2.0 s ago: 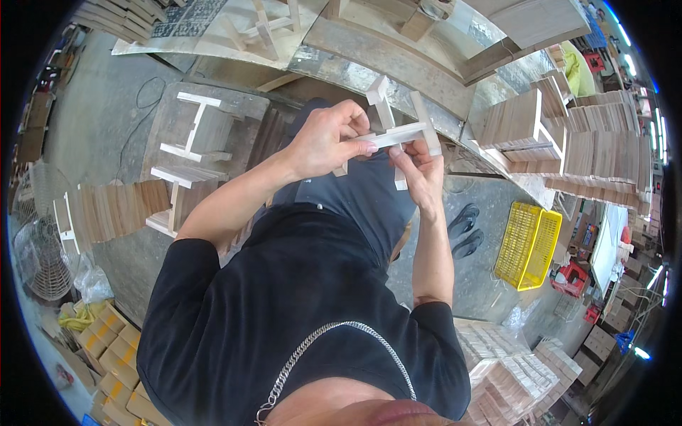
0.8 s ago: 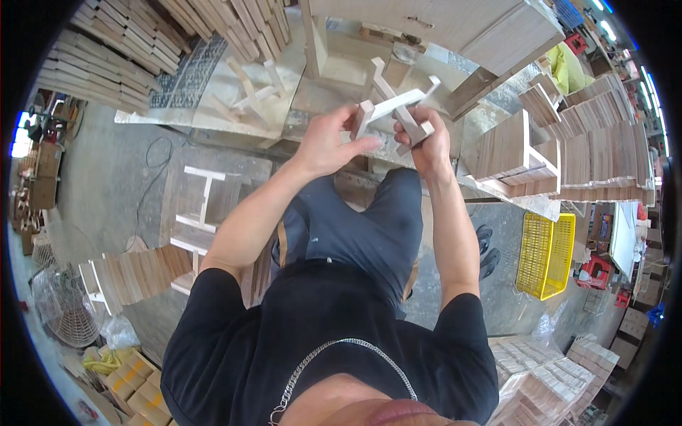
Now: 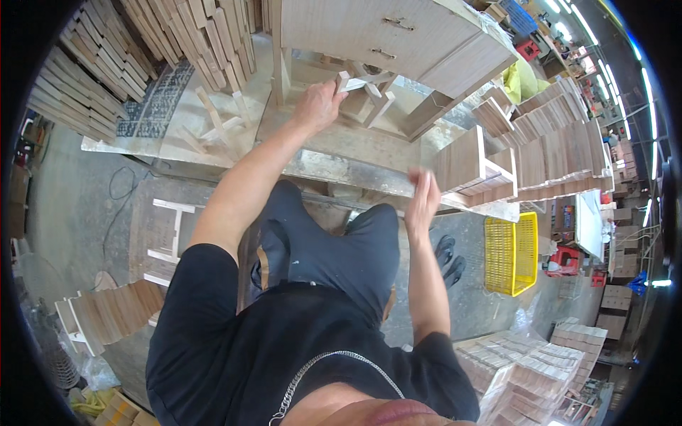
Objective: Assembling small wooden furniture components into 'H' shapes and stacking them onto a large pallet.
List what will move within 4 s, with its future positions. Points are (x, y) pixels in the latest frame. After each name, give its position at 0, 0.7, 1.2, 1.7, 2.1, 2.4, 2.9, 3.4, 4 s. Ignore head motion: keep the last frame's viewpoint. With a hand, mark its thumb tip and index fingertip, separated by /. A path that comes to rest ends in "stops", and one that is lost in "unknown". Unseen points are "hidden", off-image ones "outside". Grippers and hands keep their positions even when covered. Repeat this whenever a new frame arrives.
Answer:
wooden cross frame: (364, 91) (368, 86) (340, 149) (228, 90) (220, 116) (221, 120) stops
H-shaped wooden piece: hidden hidden hidden hidden hidden hidden hidden (178, 258) (159, 274)
H-shaped wooden piece: hidden hidden hidden hidden hidden hidden hidden (502, 155) (449, 182)
left hand: (345, 92)/(335, 89) (345, 87)/(337, 84) (322, 150)/(318, 151) (202, 157)/(181, 149) (229, 152)/(197, 129) (213, 145)/(202, 138) (202, 141)/(191, 140) (174, 265)/(153, 257) (166, 302)/(163, 301)
right hand: (427, 173)/(411, 174) (439, 246)/(427, 247) (411, 210)/(408, 192) (261, 94)/(267, 84) (242, 113)/(254, 111) (231, 156)/(245, 131) (369, 185)/(360, 172) (514, 171)/(514, 161) (445, 205)/(451, 185)

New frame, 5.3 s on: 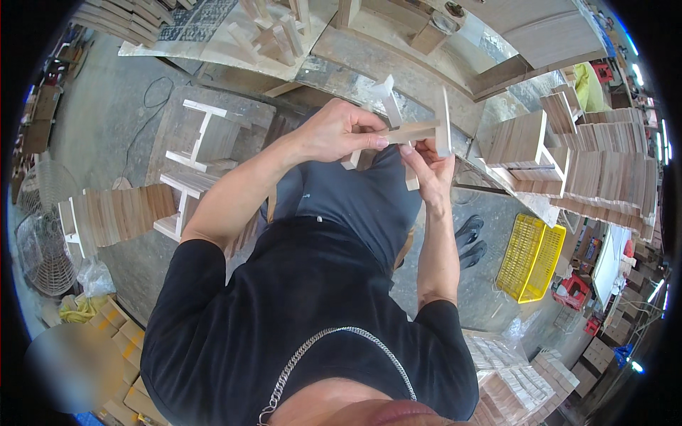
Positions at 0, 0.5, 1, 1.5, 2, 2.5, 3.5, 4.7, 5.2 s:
H-shaped wooden piece: (403, 133) (405, 105) (431, 31) (436, 29) (430, 20) (426, 62) (283, 20) hidden hidden
H-shaped wooden piece: (397, 130) (404, 106) (446, 45) (453, 44) (446, 35) (426, 71) (292, 20) hidden hidden
H-shaped wooden piece: hidden hidden hidden hidden hidden hidden hidden (543, 143) (565, 150)
left hand: (382, 144)/(382, 143) (397, 106)/(394, 116) (413, 37)/(406, 36) (422, 29)/(410, 28) (417, 25)/(411, 22) (391, 60)/(384, 58) (283, 61)/(244, 32) (239, 58)/(221, 45) (188, 213)/(177, 209)
right hand: (403, 147)/(403, 134) (416, 119)/(409, 117) (467, 45)/(447, 43) (466, 159)/(458, 160) (454, 189)/(449, 191) (464, 177)/(471, 160) (313, 17)/(321, 18) (553, 152)/(555, 137) (566, 171)/(569, 164)

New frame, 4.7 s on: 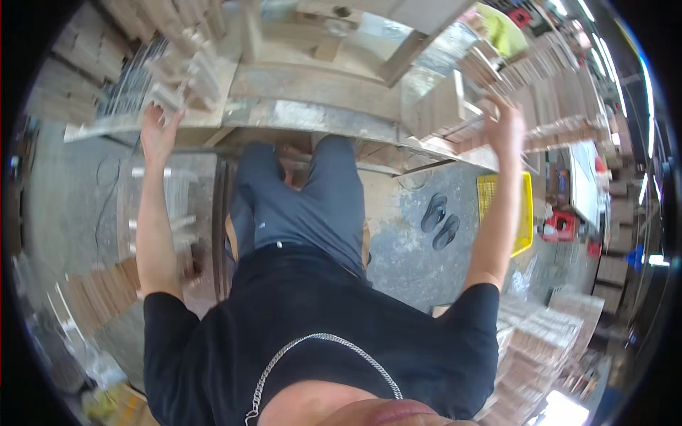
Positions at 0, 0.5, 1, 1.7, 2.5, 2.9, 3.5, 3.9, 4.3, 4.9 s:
H-shaped wooden piece: hidden (160, 258) (106, 265) (333, 168) (331, 150) (315, 134) (308, 115) (347, 52) (353, 33) (343, 35)
H-shaped wooden piece: (476, 106) (504, 107) (449, 117) (323, 156) (325, 149) (309, 135) (307, 114) (353, 60) (367, 43) (361, 44)
left hand: (178, 111)/(160, 102) (165, 268)/(154, 268) (125, 265)/(121, 263) (318, 180)/(304, 151) (321, 163)/(323, 136) (309, 148)/(311, 129) (308, 116)/(307, 110) (327, 82)/(316, 70) (335, 42)/(326, 38) (327, 40)/(318, 37)
right hand: (488, 111)/(486, 97) (511, 126)/(512, 118) (435, 153)/(439, 135) (334, 184)/(334, 173) (332, 168)/(329, 159) (321, 155)/(318, 151) (336, 149)/(346, 121) (358, 79)/(369, 81) (365, 52)/(377, 59) (401, 186)/(405, 179)

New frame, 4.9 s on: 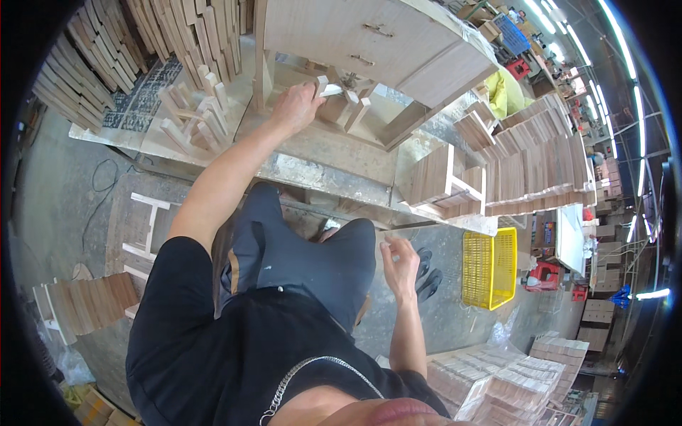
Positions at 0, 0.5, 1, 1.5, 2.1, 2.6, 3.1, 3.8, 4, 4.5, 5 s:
H-shaped wooden piece: (338, 91) (338, 93) (284, 137) (198, 90) (206, 97) (201, 104) hidden hidden hidden hidden hidden
H-shaped wooden piece: (354, 101) (347, 104) (276, 136) (204, 90) (211, 97) (207, 104) hidden hidden hidden hidden hidden
H-shaped wooden piece: hidden hidden hidden hidden hidden hidden hidden (151, 260) (149, 225) (101, 244) (318, 231)
H-shaped wooden piece: hidden hidden hidden hidden hidden hidden hidden (473, 162) (481, 176) (351, 191) (309, 214)
left hand: (323, 96)/(314, 90) (315, 103)/(305, 99) (231, 146)/(240, 151) (204, 141)/(177, 122) (204, 146)/(182, 127) (208, 139)/(177, 126) (196, 141)/(175, 124) (153, 258)/(142, 258) (159, 236)/(150, 237) (127, 264)/(124, 259) (299, 249)/(296, 237)
right hand: (383, 242)/(388, 236) (368, 246)/(370, 235) (333, 164)/(331, 154) (227, 52)/(235, 46) (226, 75)/(235, 76) (212, 119)/(232, 90) (372, 193)/(375, 176) (482, 183)/(484, 178) (488, 198)/(492, 191) (353, 214)/(350, 209) (317, 237)/(317, 224)

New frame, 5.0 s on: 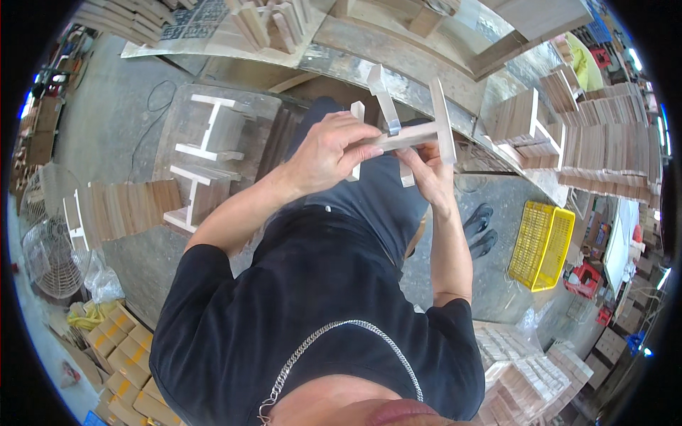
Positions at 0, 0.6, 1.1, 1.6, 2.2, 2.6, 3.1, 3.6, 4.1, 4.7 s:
H-shaped wooden piece: (403, 136) (396, 120) (399, 123) (424, 67) (428, 13) (432, 12) (424, 7) (419, 52) outside outside
H-shaped wooden piece: (391, 122) (400, 124) (398, 122) (422, 66) (446, 27) (448, 26) (442, 21) (425, 59) outside outside
left hand: (378, 153)/(377, 138) (383, 125)/(384, 126) (385, 131)/(384, 135) (391, 71)/(393, 66) (424, 15)/(412, 12) (423, 14)/(415, 7) (417, 14)/(409, 6) (395, 49)/(388, 44) (272, 30)/(231, 20) (284, 34)/(251, 21)
right hand: (397, 148)/(398, 136) (407, 135)/(404, 134) (409, 139)/(406, 138) (433, 80)/(425, 84) (474, 33)/(456, 39) (464, 138)/(462, 137) (460, 168)/(460, 168) (464, 172)/(469, 151) outside outside

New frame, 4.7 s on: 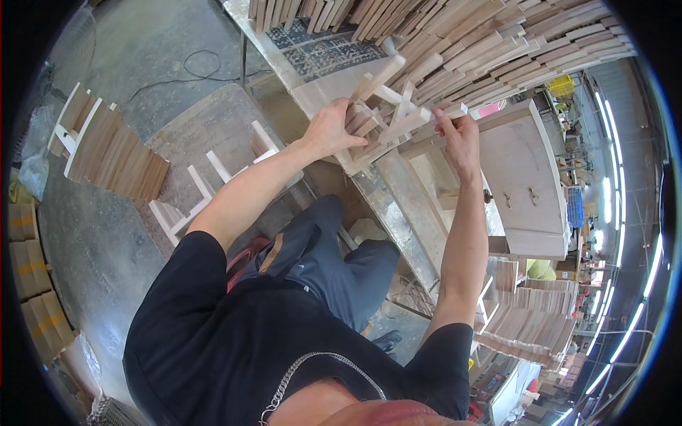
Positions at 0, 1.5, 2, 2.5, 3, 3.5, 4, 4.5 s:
nested wooden cross frame stack: (371, 126) (371, 126) (371, 126) (371, 126) (389, 112) (382, 117) (315, 74) (270, 45)
H-shaped wooden piece: (405, 106) (401, 108) (399, 110) (392, 112) (396, 106) hidden hidden hidden
H-shaped wooden piece: (405, 106) (401, 108) (399, 110) (392, 112) (396, 106) hidden hidden hidden
left hand: (363, 141)/(349, 104) (364, 145)/(350, 109) (364, 147)/(352, 109) (361, 148)/(351, 106) (376, 150)/(352, 107) (365, 146)/(347, 106) (304, 114)/(288, 76) (247, 81)/(239, 47)
right hand: (437, 111)/(437, 110) (431, 119)/(430, 120) (431, 122)/(433, 125) (424, 117)/(423, 128) (430, 115)/(423, 129) (426, 113)/(421, 125) (461, 46)/(510, 65) (451, 44)/(501, 58)

